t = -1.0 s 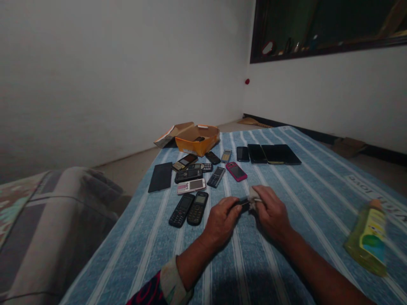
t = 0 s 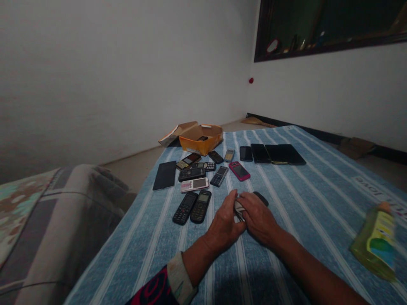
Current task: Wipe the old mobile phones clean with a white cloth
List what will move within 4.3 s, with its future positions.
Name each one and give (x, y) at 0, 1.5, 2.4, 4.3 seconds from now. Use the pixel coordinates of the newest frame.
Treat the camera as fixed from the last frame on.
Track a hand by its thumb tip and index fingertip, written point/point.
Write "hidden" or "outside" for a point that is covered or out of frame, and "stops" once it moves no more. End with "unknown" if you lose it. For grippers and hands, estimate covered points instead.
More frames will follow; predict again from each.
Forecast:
black smartphone: (252, 205) (246, 209) (248, 199) (243, 149)
white cloth: (239, 208) (247, 201) (256, 196) (265, 196)
left hand: (244, 221)/(237, 191) (243, 223)/(239, 193) (243, 204)/(244, 204) (240, 142)/(237, 142)
right hand: (245, 210)/(234, 206) (251, 203)/(243, 203) (258, 192)/(249, 188) (264, 186)/(259, 183)

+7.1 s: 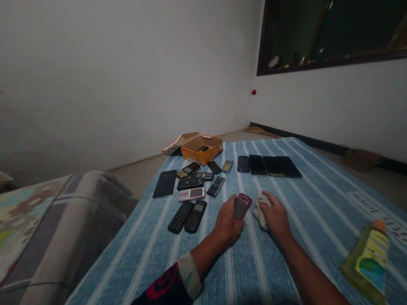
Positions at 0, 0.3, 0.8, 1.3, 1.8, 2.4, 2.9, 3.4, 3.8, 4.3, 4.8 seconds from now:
white cloth: (261, 212) (263, 210) (242, 211) (234, 219) (234, 215) (242, 213) (246, 216) (245, 213) (247, 217) (246, 213) (239, 223)
pink mobile phone: (242, 206) (240, 217) (237, 220) (236, 222) (236, 221) (237, 219) (238, 218) (238, 219) (240, 219) (240, 219) (243, 218)
left hand: (241, 223)/(237, 197) (237, 237)/(231, 208) (238, 235)/(232, 219) (235, 231)/(232, 219) (234, 231)/(233, 218) (236, 233)/(233, 217) stops
right hand: (261, 201)/(260, 193) (263, 201)/(263, 195) (247, 216)/(241, 204) (239, 230)/(232, 214) (240, 222)/(232, 211) (246, 220)/(242, 208) (248, 223)/(244, 211) (247, 218)/(243, 207) (254, 225)/(244, 215) (250, 222)/(242, 212) (247, 233)/(235, 223)

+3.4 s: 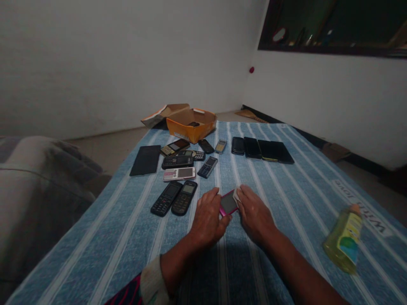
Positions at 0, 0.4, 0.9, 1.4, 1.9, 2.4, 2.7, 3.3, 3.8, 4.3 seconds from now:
white cloth: (237, 197) (239, 200) (239, 196) (231, 206) (230, 207) (236, 213) (251, 224) (245, 224) (246, 222) (243, 223)
left hand: (227, 217)/(224, 199) (228, 217)/(225, 200) (228, 216)/(225, 200) (228, 215)/(225, 201) (227, 214)/(225, 201) (228, 215)/(226, 201) (235, 214)/(235, 200) (243, 231)/(243, 199) (248, 225)/(246, 210) (246, 221)/(241, 211)
right hand: (239, 201)/(234, 190) (246, 208)/(236, 198) (242, 205)/(234, 195) (239, 216)/(227, 206) (237, 222)/(226, 207) (244, 225)/(229, 215) (249, 217)/(247, 202) (243, 219)/(242, 204) (241, 227)/(239, 209) (244, 231)/(242, 210)

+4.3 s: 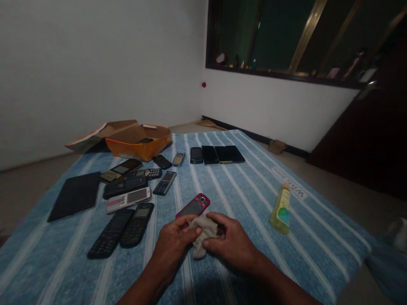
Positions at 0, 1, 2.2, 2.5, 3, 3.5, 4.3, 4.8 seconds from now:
white cloth: (203, 233) (200, 211) (213, 199) (214, 198) (209, 201) (203, 210) (204, 213) (206, 203)
yellow spray bottle: (282, 209) (274, 217) (257, 237) (257, 239) (275, 219) (283, 223) stops
left hand: (204, 230)/(202, 221) (201, 205)/(197, 202) (211, 192)/(209, 190) (211, 192)/(210, 190) (207, 196)/(204, 194) (200, 205)/(198, 203) (200, 212)/(203, 215) (186, 231)/(184, 220)
right hand: (204, 240)/(202, 220) (259, 187)/(265, 166) (235, 203)/(226, 184) (234, 203)/(224, 189) (262, 183)/(267, 171) (253, 195)/(253, 189) (200, 215)/(200, 205) (213, 204)/(204, 204)

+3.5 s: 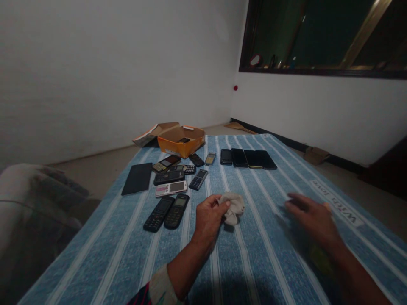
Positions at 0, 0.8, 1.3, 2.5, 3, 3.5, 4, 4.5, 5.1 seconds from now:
white cloth: (233, 208) (234, 211) (235, 202) (215, 207) (225, 200) (219, 212) (216, 215) (225, 202) (228, 200)
pink mobile phone: (224, 205) (224, 205) (222, 211) (216, 216) (219, 214) (224, 210) (224, 209) (220, 213) (221, 213)
left hand: (231, 203)/(228, 201) (230, 209)/(233, 213) (215, 224)/(213, 214) (216, 224)/(213, 205) (216, 225)/(213, 206) (215, 224)/(214, 206) (215, 225)/(212, 206) (213, 227)/(212, 206) (215, 228)/(213, 207)
right hand: (286, 204)/(285, 197) (231, 212)/(230, 202) (241, 205)/(233, 202) (217, 214)/(214, 214) (227, 206)/(221, 206) (220, 225)/(214, 224) (218, 225)/(212, 225) (228, 207)/(222, 207) (230, 207)/(226, 207)

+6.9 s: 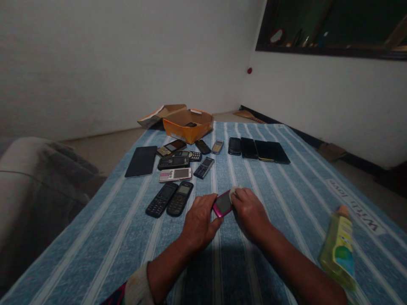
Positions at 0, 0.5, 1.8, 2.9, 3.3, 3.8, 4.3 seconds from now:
white cloth: (233, 194) (253, 199) (221, 204) (233, 202) (231, 202) (226, 196) (226, 189)
right hand: (234, 202)/(229, 200) (261, 204)/(250, 204) (219, 218)/(213, 216) (236, 214)/(227, 209) (232, 212)/(225, 210) (228, 202)/(222, 203) (227, 195)/(222, 198)

